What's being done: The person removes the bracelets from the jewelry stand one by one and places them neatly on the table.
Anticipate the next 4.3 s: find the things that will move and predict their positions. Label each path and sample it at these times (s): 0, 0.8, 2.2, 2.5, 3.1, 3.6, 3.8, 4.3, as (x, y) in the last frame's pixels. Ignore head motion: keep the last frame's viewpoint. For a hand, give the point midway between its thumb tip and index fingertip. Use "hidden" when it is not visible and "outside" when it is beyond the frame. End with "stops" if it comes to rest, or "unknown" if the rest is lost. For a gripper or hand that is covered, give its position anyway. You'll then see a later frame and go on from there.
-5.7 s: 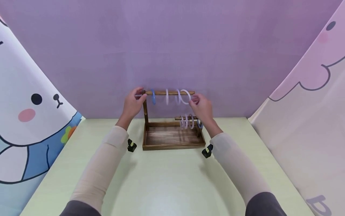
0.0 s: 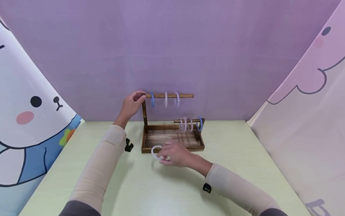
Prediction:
white translucent bangle: (157, 152) (152, 162) stops
right hand: (157, 160) (151, 166) (153, 172) (153, 173) (151, 171) (150, 160) (151, 154) (157, 138)

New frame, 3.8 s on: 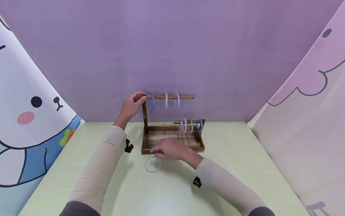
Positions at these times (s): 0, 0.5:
right hand: (151, 154) (157, 139)

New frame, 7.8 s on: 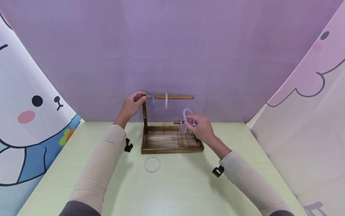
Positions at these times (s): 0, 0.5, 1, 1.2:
lavender bangle: hidden (182, 126) (177, 138) (175, 144)

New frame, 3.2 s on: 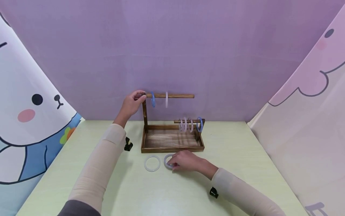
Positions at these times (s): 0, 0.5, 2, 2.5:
right hand: (171, 170) (172, 172) (167, 130) (170, 118)

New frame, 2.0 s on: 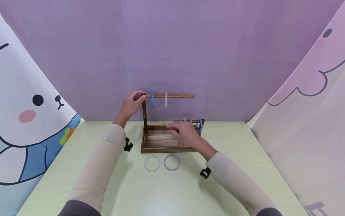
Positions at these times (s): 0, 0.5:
right hand: (167, 130) (170, 118)

